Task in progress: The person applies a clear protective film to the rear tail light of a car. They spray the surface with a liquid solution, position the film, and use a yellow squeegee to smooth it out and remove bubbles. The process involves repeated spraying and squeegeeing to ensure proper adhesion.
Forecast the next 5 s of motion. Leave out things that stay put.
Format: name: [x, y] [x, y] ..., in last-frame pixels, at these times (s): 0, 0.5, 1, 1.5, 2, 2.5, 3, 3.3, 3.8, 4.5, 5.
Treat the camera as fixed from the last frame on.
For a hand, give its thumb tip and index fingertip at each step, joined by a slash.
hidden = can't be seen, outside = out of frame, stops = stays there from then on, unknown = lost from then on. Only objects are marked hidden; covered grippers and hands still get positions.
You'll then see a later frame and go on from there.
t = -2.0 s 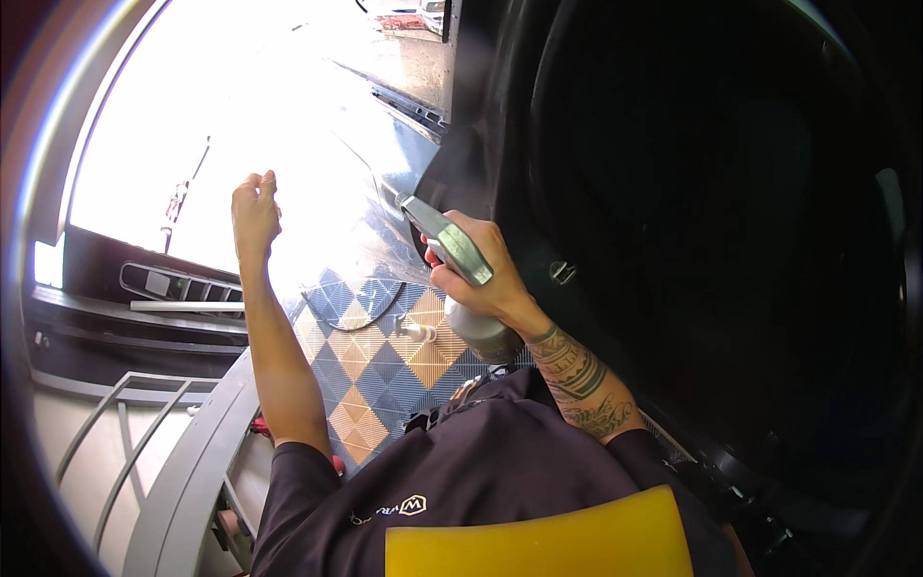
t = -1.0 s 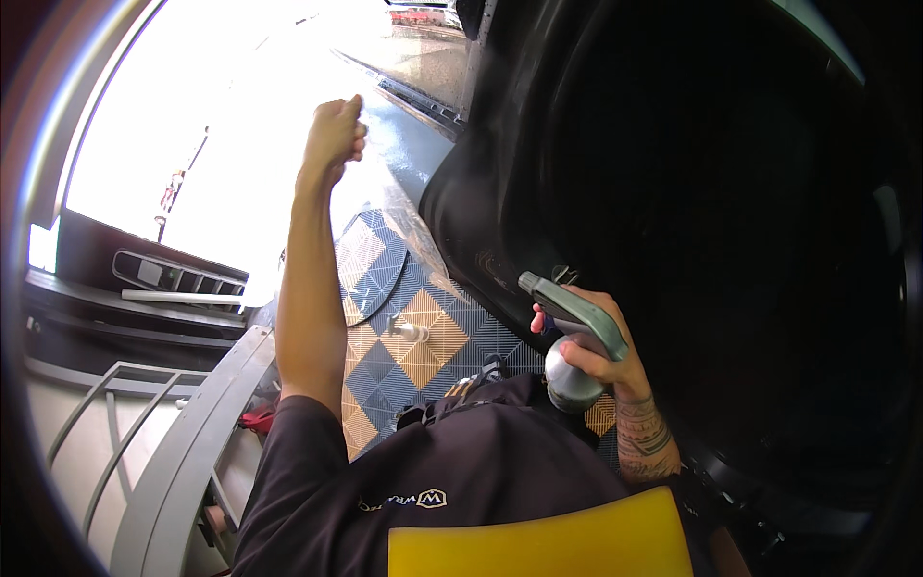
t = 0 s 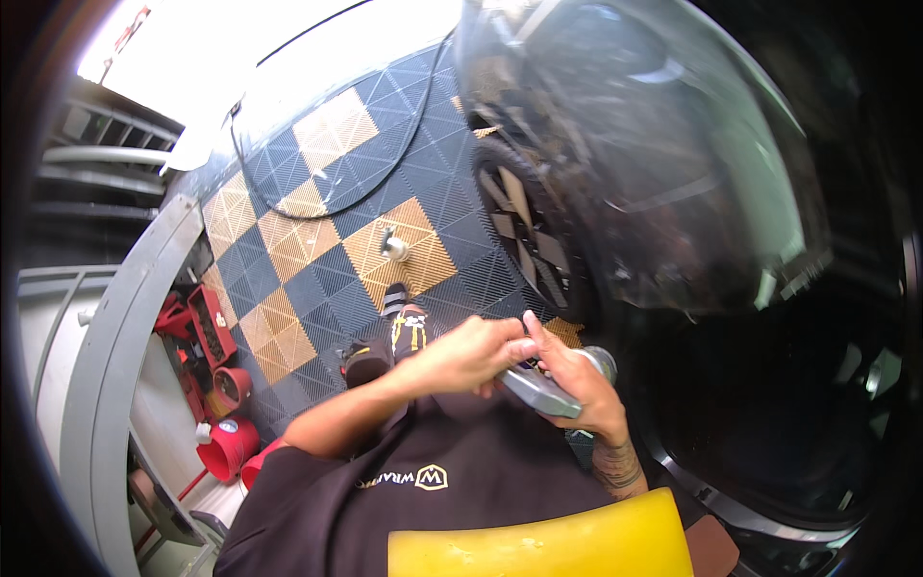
grey spray bottle with blue trigger: [574, 375] [339, 271] [323, 288] [328, 290] [334, 291] stops
white spray bottle: [394, 247] [394, 247] [375, 237] [345, 119] [458, 328] [379, 191] [491, 300] [431, 326] [425, 322] hidden hidden
yellow squeegee: [539, 544] [539, 544] [539, 544] [539, 544] [539, 544] [539, 544] [539, 544] [539, 544] [444, 250] [687, 375] [708, 422]
clear protective film: [635, 166] [635, 166] [635, 166] [635, 166] [635, 166] [635, 166] [635, 166] [635, 166] [635, 166] [610, 119] [600, 125]
left hand: [527, 336]/[518, 341] [345, 302]/[347, 283] [319, 311]/[305, 296] [294, 213]/[296, 213] [389, 123]/[392, 127] [416, 145]/[412, 158] [452, 94]/[483, 96] [461, 149]/[534, 115] [499, 280]/[503, 285] outside outside
right hand: [540, 393]/[535, 312] [371, 264]/[376, 239] [374, 253]/[393, 229] [344, 126]/[380, 52] [456, 318]/[518, 324] [366, 180]/[437, 152] [545, 336]/[571, 341] [438, 316]/[441, 329] [430, 336]/[433, 341] [774, 305]/[759, 309] [787, 312]/[785, 319]

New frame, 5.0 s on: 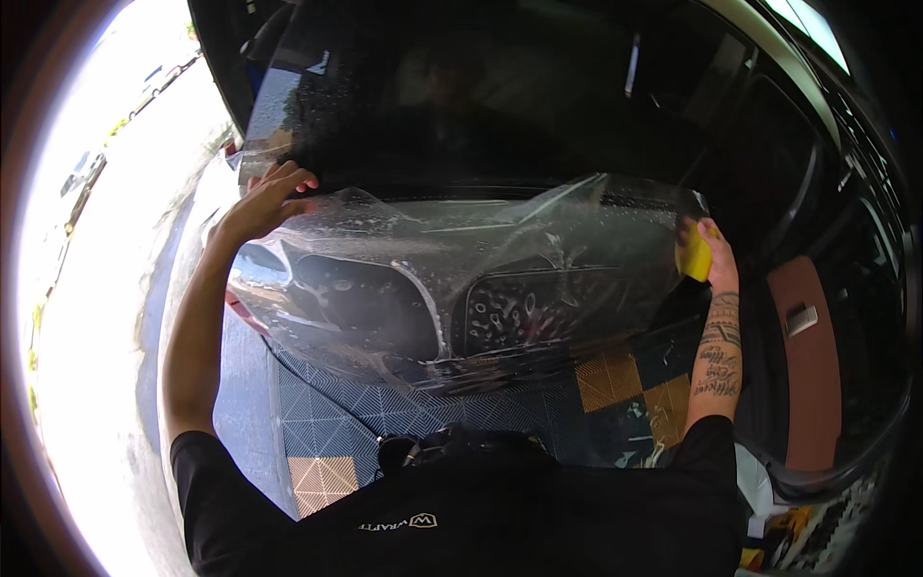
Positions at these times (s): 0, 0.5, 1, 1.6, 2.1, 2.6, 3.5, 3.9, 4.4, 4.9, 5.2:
yellow squeegee: [697, 252] [700, 258] [670, 253] [629, 273] [647, 286] [646, 288] [666, 260] [675, 225] [611, 244] [625, 210] [654, 218]
clear protective film: [469, 281] [497, 286] [509, 283] [511, 271] [521, 275] [524, 269] [519, 275] [532, 275] [515, 273] stops
left hand: [308, 215]/[304, 193] [345, 214]/[327, 203] [631, 195]/[632, 159] [671, 212]/[664, 201] [694, 208]/[689, 196] [693, 207]/[688, 197] [680, 191]/[674, 189] [699, 198]/[715, 191] [674, 152]/[683, 147] [571, 193]/[582, 184] [507, 206]/[523, 195]
right hand: [696, 222]/[696, 223] [706, 241]/[705, 237] [679, 224]/[669, 226] [668, 244]/[664, 248] [684, 251]/[677, 250] [680, 250]/[670, 248] [704, 268]/[709, 256] [704, 236]/[705, 224] [672, 246]/[667, 234] [666, 216]/[656, 203] [689, 229]/[673, 217]

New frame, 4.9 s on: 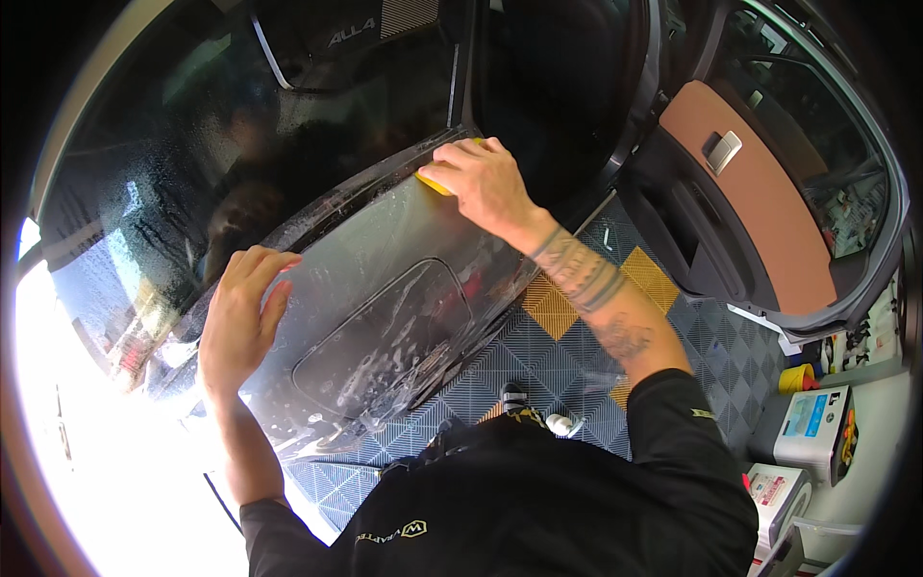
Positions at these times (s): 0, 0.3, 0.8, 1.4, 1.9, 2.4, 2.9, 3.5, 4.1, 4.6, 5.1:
yellow squeegee: [440, 175] [476, 164] [524, 244] [480, 213] [401, 201] [534, 270] [453, 269] [577, 150] [597, 154] [435, 457] [591, 471]
clear protective film: [361, 310] [361, 310] [358, 310] [336, 330] [320, 337] stops
left hand: [284, 285]/[291, 263] [248, 339]/[254, 317] [190, 407]/[195, 395] [145, 390]/[137, 379] [142, 464]/[136, 455] [170, 514]/[164, 509] [238, 513]/[239, 511] [270, 530]/[273, 529] [276, 525]/[282, 522] [477, 450]/[476, 447] [646, 411]/[647, 404]
right hand: [451, 181]/[428, 177] [492, 174]/[462, 174] [518, 261]/[493, 255] [431, 233]/[435, 217] [377, 239]/[386, 222] [504, 313]/[479, 294] [427, 255]/[411, 240] [520, 184]/[518, 168] [534, 182]/[533, 171] [533, 426]/[542, 418] [549, 523]/[551, 523]

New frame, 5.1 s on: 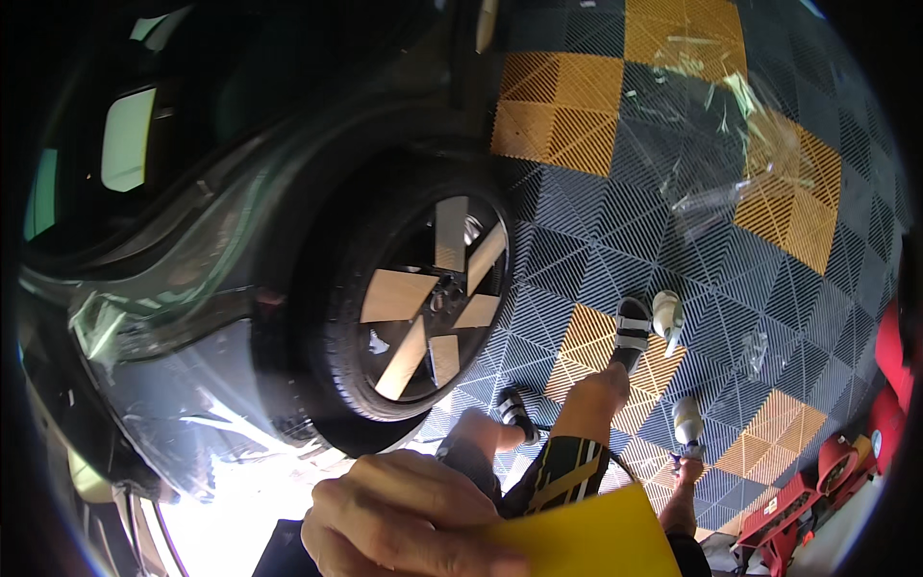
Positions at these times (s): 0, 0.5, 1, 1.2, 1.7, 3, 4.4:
grey spray bottle with blue trigger: [688, 426] hidden [55, 253] [108, 228] [111, 222] [89, 225] [97, 208]
yellow squeegee: [577, 542] outside stops
clear protective film: [180, 382] [180, 382] [180, 382] [180, 382] [193, 408] [193, 389] [203, 367]

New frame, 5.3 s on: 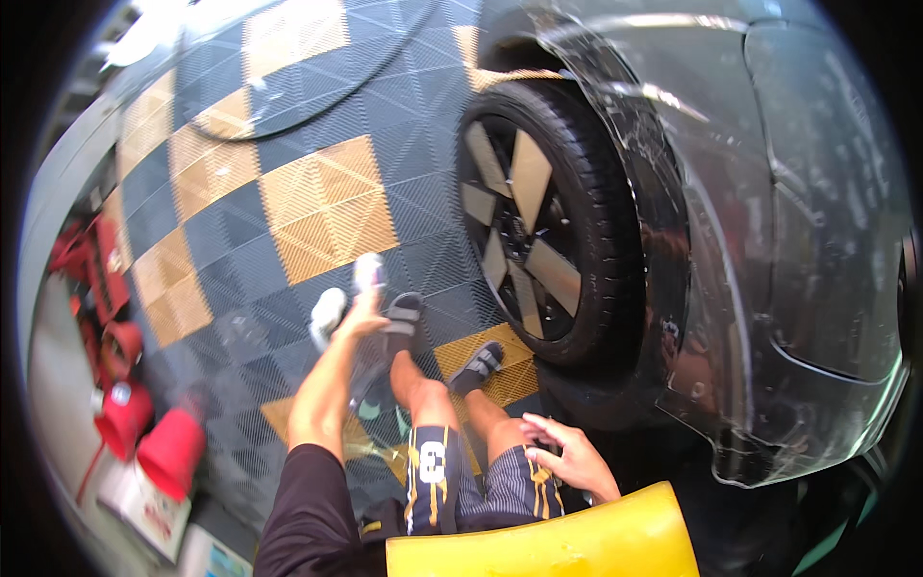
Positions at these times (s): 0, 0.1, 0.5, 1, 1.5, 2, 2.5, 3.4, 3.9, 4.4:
grey spray bottle with blue trigger: [369, 277] [356, 273] [357, 292] stops
yellow squeegee: [541, 542] [541, 542] [541, 542] [541, 542] [541, 542] [541, 542] hidden [792, 528] [858, 479] [862, 446]
clear protective film: [764, 245] [764, 245] [764, 245] [799, 266] [795, 254] [788, 248] [765, 244] [742, 212] stops
left hand: [385, 324]/[371, 277] [365, 296]/[352, 265] [462, 346]/[461, 333] [756, 481]/[769, 463] [794, 480]/[796, 478] [792, 488]/[797, 469] unknown
right hand: [530, 459]/[528, 423] [528, 452]/[525, 421] [784, 487]/[786, 473] [838, 462]/[842, 458] [844, 443]/[835, 448] [838, 441]/[829, 445] [838, 449]/[829, 451] [840, 482]/[842, 468] [821, 477]/[824, 470] [777, 488]/[777, 481]

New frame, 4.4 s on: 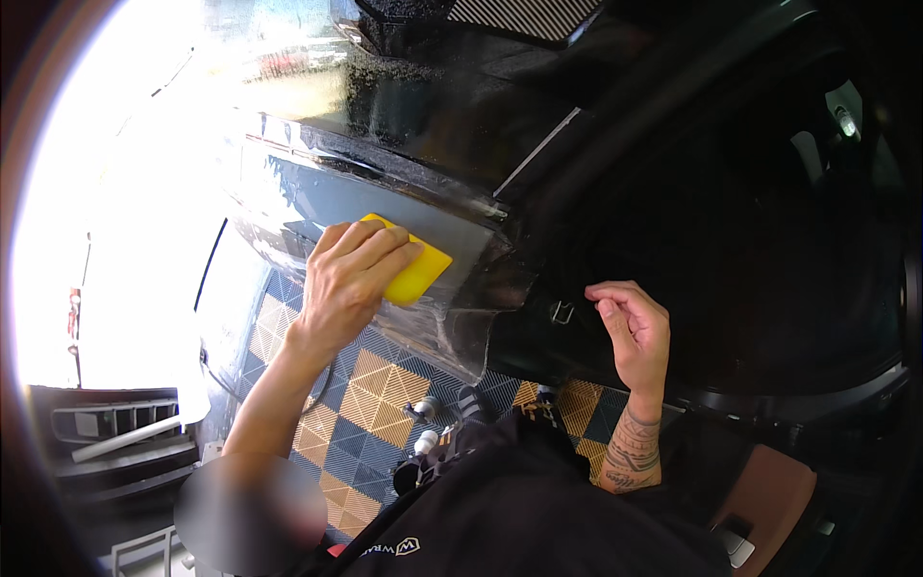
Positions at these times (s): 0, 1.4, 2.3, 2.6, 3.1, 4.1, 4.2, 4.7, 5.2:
grey spray bottle with blue trigger: [424, 410] [424, 410] [424, 410] [445, 412] [392, 384] [256, 291] [249, 275] [213, 204] [198, 157]
yellow squeegee: [407, 263] [498, 321] [315, 452] [341, 481] [154, 180] stops
clear protective film: [375, 231] [375, 231] [375, 231] [375, 231] [375, 231] [346, 199] [347, 190] [315, 186] [268, 180]
left hand: [397, 264]/[421, 241] [280, 367]/[300, 348] [366, 463]/[370, 454] [402, 470]/[406, 468] [232, 289]/[245, 281] [259, 100]/[285, 115] [259, 102]/[280, 112] [257, 108]/[262, 116] [204, 122]/[207, 122]
right hand: [599, 298]/[593, 293] [545, 346]/[529, 333] [417, 446]/[429, 453] [430, 414]/[435, 412] [372, 448]/[394, 451] [276, 295]/[286, 301] [270, 276]/[281, 282] [225, 216]/[230, 228] [214, 165]/[212, 168]

